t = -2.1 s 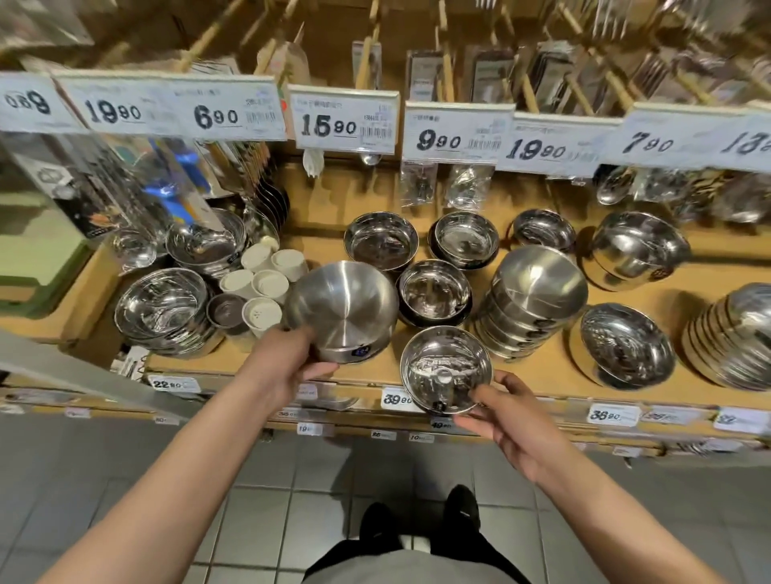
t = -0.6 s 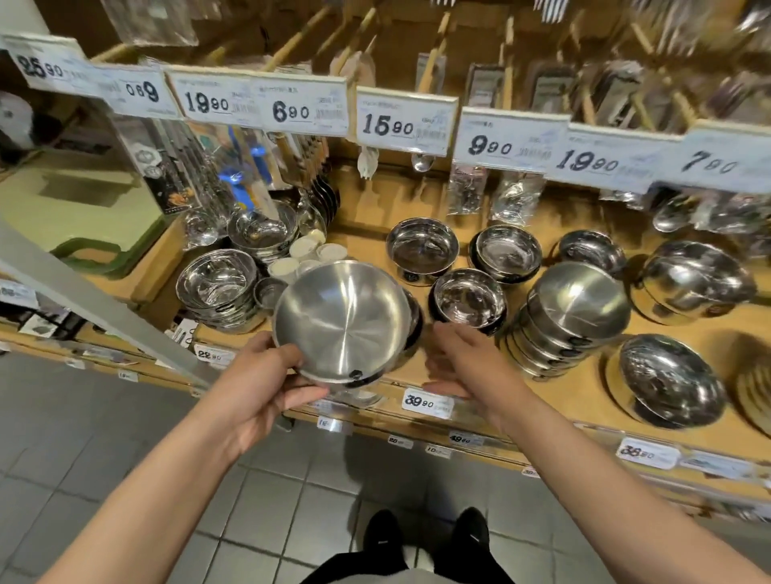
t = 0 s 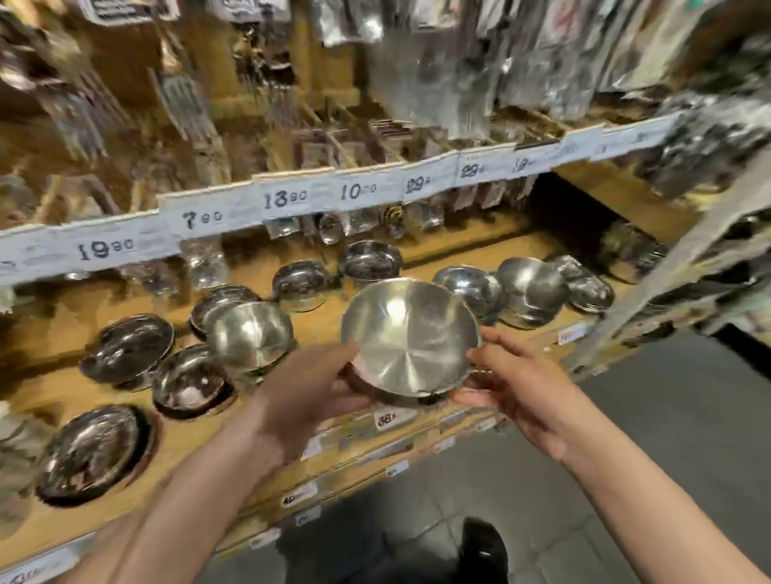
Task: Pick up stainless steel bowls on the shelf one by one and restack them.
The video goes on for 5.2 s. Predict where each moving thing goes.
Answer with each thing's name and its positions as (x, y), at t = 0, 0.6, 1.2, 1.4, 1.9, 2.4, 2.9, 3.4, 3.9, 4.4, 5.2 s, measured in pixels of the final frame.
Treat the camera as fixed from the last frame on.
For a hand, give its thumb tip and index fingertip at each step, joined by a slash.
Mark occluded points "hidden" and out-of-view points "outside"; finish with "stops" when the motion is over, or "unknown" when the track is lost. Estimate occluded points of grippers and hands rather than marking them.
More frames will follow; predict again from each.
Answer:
large brushed steel bowl: (410, 338) (600, 285) (548, 260) (543, 268) (541, 272) (539, 273) (534, 280) stops
small polished steel bowl: (89, 452) (89, 452) (89, 452) (89, 452) (89, 452) (89, 452) (89, 452) (89, 452) (89, 452) (89, 452) (106, 440)
left hand: (361, 344)/(372, 353) (570, 299)/(572, 295) (537, 267)/(533, 270) (530, 283)/(522, 276) (527, 292)/(522, 277) (526, 292)/(509, 274) (520, 301)/(516, 296) (394, 419)/(399, 411) outside/(149, 566) (17, 511)/(33, 511) (82, 463)/(61, 453)
right hand: (462, 356)/(454, 336) (643, 291)/(632, 282) (577, 262)/(568, 261) (573, 270)/(565, 264) (569, 275)/(572, 270) (569, 275)/(565, 268) (601, 266)/(589, 260) (514, 306)/(504, 306) (360, 408)/(349, 409) (203, 422)/(202, 409) (150, 449)/(149, 446)

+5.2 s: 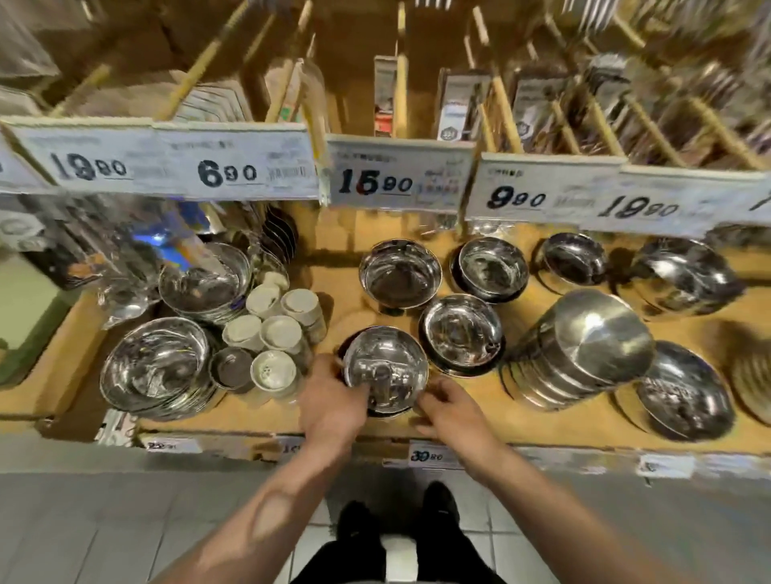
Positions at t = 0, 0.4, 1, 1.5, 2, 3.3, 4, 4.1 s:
small polished steel bowl: (385, 368) (373, 384) (343, 390) (399, 387) (404, 387) stops
shallow wide-rimmed steel dish: (348, 352) (374, 366) (417, 389) (558, 470) (655, 428) (755, 424) (763, 453) (770, 448)
deep polished steel bowl: (681, 391) (681, 391) (681, 391) (681, 391) (681, 391) (681, 391) (663, 395) (663, 401)
left hand: (364, 381)/(350, 364) (340, 400)/(333, 379) (307, 403)/(302, 379) (378, 388)/(367, 375) (386, 391)/(364, 378) (653, 440)/(667, 441) (648, 416)/(636, 414) (647, 419)/(632, 416)
right hand: (414, 392)/(412, 387) (417, 369)/(405, 368) (439, 408)/(439, 382) (597, 519)/(606, 496) (694, 476)/(714, 464) outside outside outside

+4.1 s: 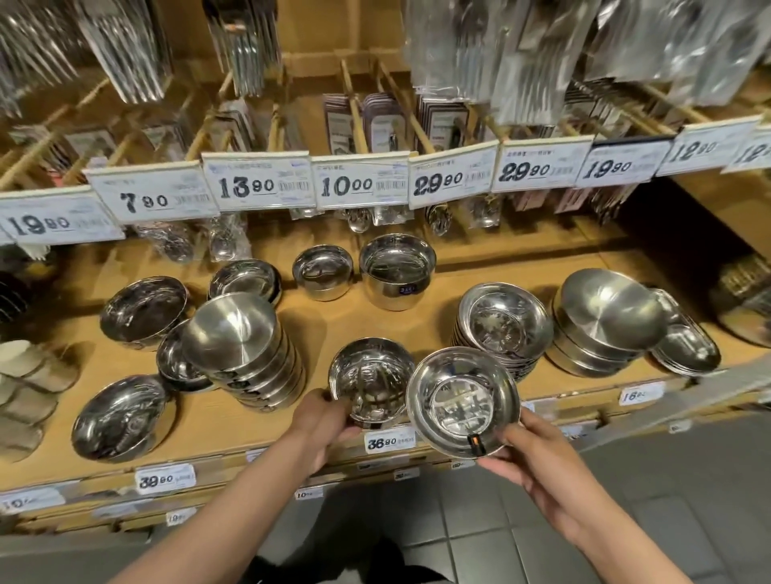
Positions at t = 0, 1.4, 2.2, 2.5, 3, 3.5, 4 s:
shallow wide-rimmed steel dish: (463, 402) (507, 318) stops
deep polished steel bowl: (372, 379) (378, 361) stops
left hand: (351, 399)/(349, 399) (362, 391)/(355, 386) (371, 395)/(353, 402) (366, 401)/(344, 392) (316, 397)/(321, 390) (85, 449)/(98, 443) (55, 407)/(68, 399)
right hand: (489, 434)/(481, 418) (535, 336)/(552, 340) (544, 342)/(554, 338) (545, 334)/(550, 341) (458, 373)/(450, 384) (235, 437)/(233, 440) (178, 435)/(176, 417)

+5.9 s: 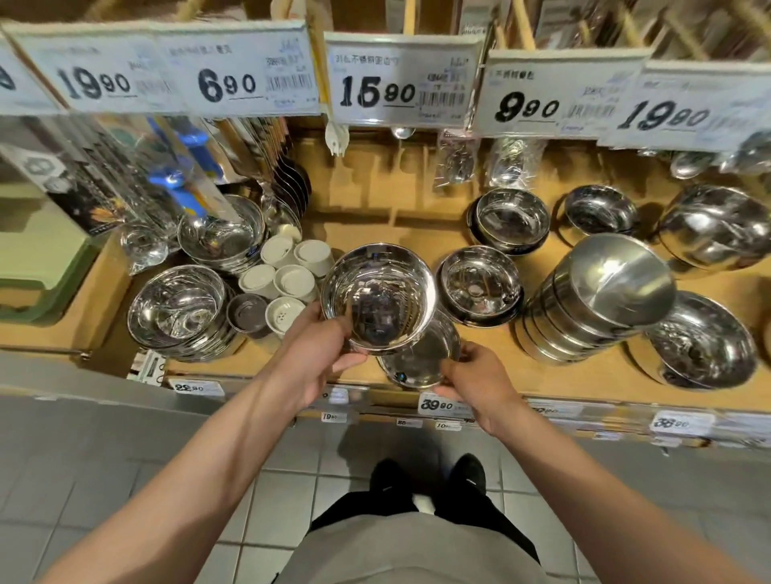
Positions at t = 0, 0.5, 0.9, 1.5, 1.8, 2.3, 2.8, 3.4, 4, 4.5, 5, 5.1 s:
small polished steel bowl: (420, 352) (436, 357) (422, 349) (400, 338) stops
deep polished steel bowl: (378, 297) (378, 312) (414, 339) (679, 400) (691, 326) (651, 318) (659, 319) (651, 321) (662, 331) (651, 349) stops
left hand: (354, 326)/(352, 300) (356, 350)/(356, 323) (390, 385)/(387, 344) (701, 410)/(705, 401) (727, 334)/(714, 348) (693, 328)/(669, 337) (694, 331)/(667, 323) (666, 327)/(667, 340) (727, 328)/(677, 309) (739, 291)/(761, 280) (717, 263)/(722, 268) (720, 264)/(719, 262)
right hand: (436, 365)/(434, 349) (451, 371)/(461, 360) (492, 361)/(474, 364) outside outside (760, 345)/(747, 356) outside/(757, 340) outside/(764, 337) outside outside (765, 240)/outside outside/(770, 249)

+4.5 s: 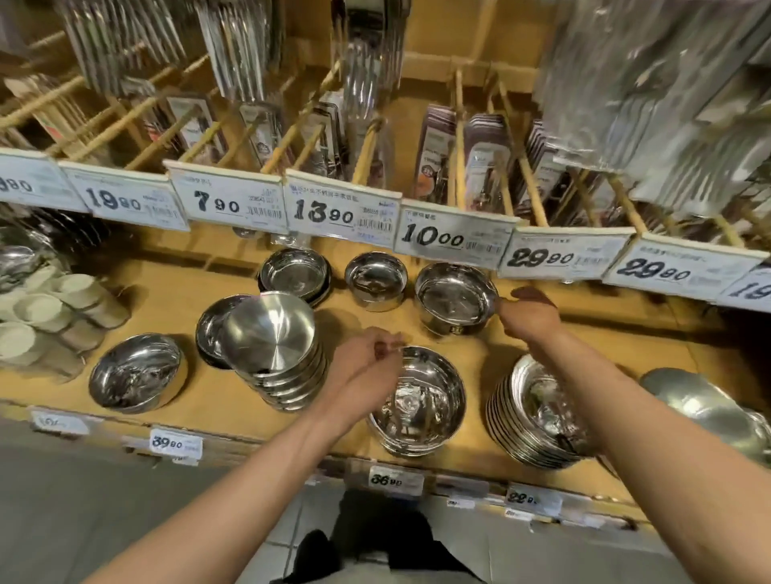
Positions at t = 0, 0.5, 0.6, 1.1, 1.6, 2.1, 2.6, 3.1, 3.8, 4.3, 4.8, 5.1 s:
deep polished steel bowl with sticker: (454, 297) (456, 304) (458, 305) (432, 323) (420, 374) (418, 382) (406, 365) (407, 373) stops
small straight-sided steel bowl: (444, 320) (444, 320) (444, 320) (444, 320) (444, 320) (444, 320) (444, 320) (444, 320) (445, 308) (504, 313) (436, 361) (343, 340)
left hand: (396, 354)/(404, 345) (386, 328)/(395, 333) (389, 329)/(395, 327) (398, 313)/(396, 317) (377, 366)/(382, 352) (372, 376)/(375, 344) (366, 360)/(362, 334) (388, 324)/(378, 298) (370, 314)/(370, 299) (385, 310)/(395, 301) (394, 338)/(401, 346) (290, 339)/(302, 340)
right hand: (490, 298)/(501, 298) (483, 313)/(487, 317) (484, 317)/(487, 322) (466, 351)/(465, 345) (452, 397)/(452, 417) (452, 407)/(445, 421) (440, 382)/(433, 379) (475, 307)/(475, 310) (466, 323)/(466, 326) (526, 333)/(520, 345) (466, 389)/(462, 392) (439, 316)/(429, 342)

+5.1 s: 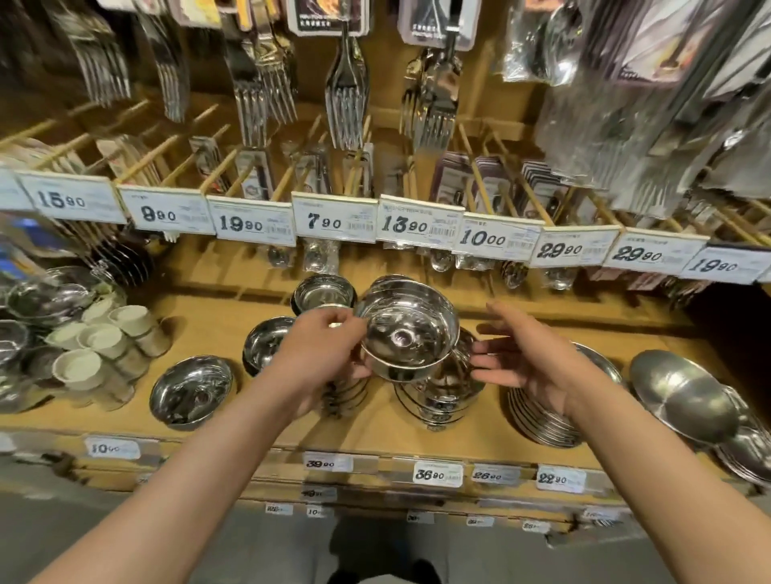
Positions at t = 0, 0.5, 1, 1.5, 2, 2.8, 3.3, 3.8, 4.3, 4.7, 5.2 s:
small straight-sided steel bowl: (406, 329) (262, 323) (228, 359) (224, 347) (178, 367) (110, 353) (161, 367) (190, 383) (195, 377) stops
small straight-sided steel bowl: (392, 284) (392, 284) (400, 296) (407, 277) (368, 309) (236, 354) (211, 368) (215, 383) (205, 382) (208, 393) (203, 380)
left hand: (364, 330)/(371, 332) (222, 337)/(230, 331) (204, 377)/(209, 369) (194, 376)/(206, 374) (133, 405)/(142, 394) (69, 391)/(75, 383) (130, 384)/(136, 385) (153, 393)/(166, 393) (162, 352)/(172, 367) (166, 392)/(154, 374) (165, 356)/(171, 352)
right hand: (479, 305)/(469, 330) (437, 308)/(432, 306) (415, 308)/(417, 315) (427, 277)/(428, 278) (406, 326)/(404, 331) (260, 379)/(268, 366) (240, 399)/(244, 389) (245, 420)/(247, 411) (235, 417)/(235, 410) (235, 429)/(237, 421) (226, 414)/(232, 406)

